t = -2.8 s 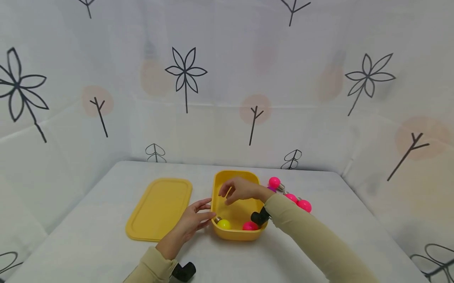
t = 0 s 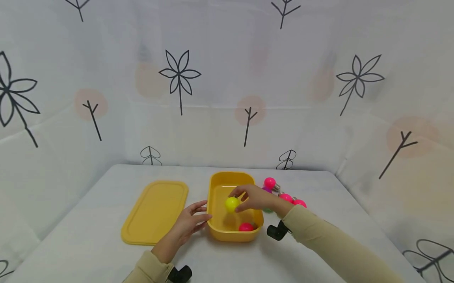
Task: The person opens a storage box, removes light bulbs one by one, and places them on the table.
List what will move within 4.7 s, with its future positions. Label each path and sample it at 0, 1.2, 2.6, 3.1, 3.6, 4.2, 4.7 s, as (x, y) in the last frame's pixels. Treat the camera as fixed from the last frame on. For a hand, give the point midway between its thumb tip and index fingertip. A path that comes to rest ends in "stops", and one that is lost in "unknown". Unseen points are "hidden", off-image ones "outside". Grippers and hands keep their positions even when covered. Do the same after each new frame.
yellow light bulb: (232, 204) (255, 194) (290, 189) (292, 189) (290, 190) stops
right hand: (238, 206) (262, 195) (299, 190) (301, 189) (301, 191) (300, 192) (304, 190)

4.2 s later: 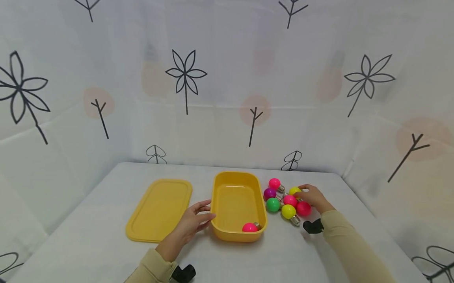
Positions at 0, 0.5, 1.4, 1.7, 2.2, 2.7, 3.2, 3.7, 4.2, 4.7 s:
pink light bulb: (250, 228) (250, 228) (250, 228) (250, 228) (250, 228) (250, 228) (250, 228) (250, 228) (247, 228) (241, 221)
right hand: (305, 194) (309, 192) (293, 186) (283, 186) (268, 186) (253, 192) (246, 209) (250, 226) (253, 230) (246, 222)

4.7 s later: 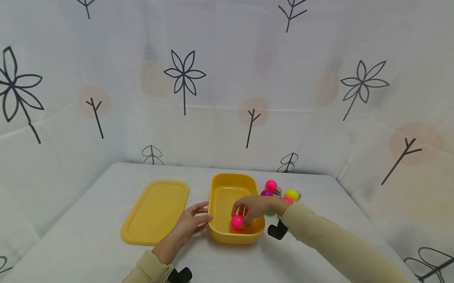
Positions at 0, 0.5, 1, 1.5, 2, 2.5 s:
pink light bulb: (238, 222) (243, 209) (255, 203) (272, 200) (288, 199) (307, 199)
right hand: (244, 224) (248, 210) (261, 204) (278, 202) (297, 199) (316, 198)

